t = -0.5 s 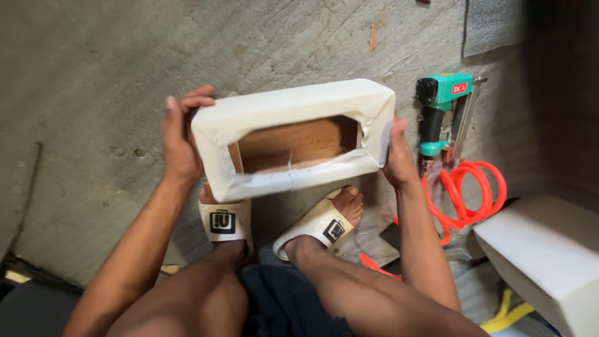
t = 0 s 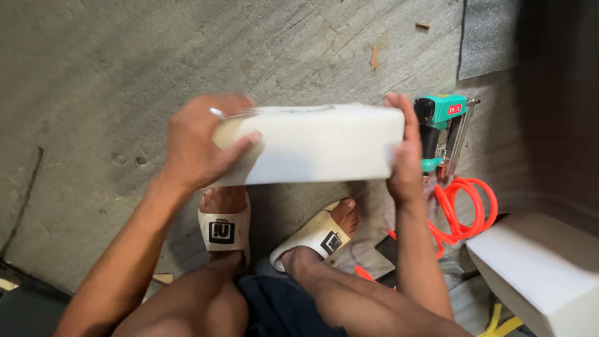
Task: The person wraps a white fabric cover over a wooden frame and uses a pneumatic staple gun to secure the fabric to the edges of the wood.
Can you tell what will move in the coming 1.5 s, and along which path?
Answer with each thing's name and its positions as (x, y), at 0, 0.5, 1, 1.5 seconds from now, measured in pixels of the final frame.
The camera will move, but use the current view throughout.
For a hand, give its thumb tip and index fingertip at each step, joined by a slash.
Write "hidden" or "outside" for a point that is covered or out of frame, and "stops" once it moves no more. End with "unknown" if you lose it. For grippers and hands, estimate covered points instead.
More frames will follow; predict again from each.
wooden frame wrapped in white fabric: (309, 145) (282, 163) (136, 171) (112, 310)
left hand: (256, 135)/(247, 108) (292, 192)/(328, 133) (150, 211)/(100, 129) (107, 330)/(106, 322)
right hand: (409, 147)/(404, 99) (389, 143)/(380, 108) (384, 136)/(383, 98) (208, 109)/(188, 70)

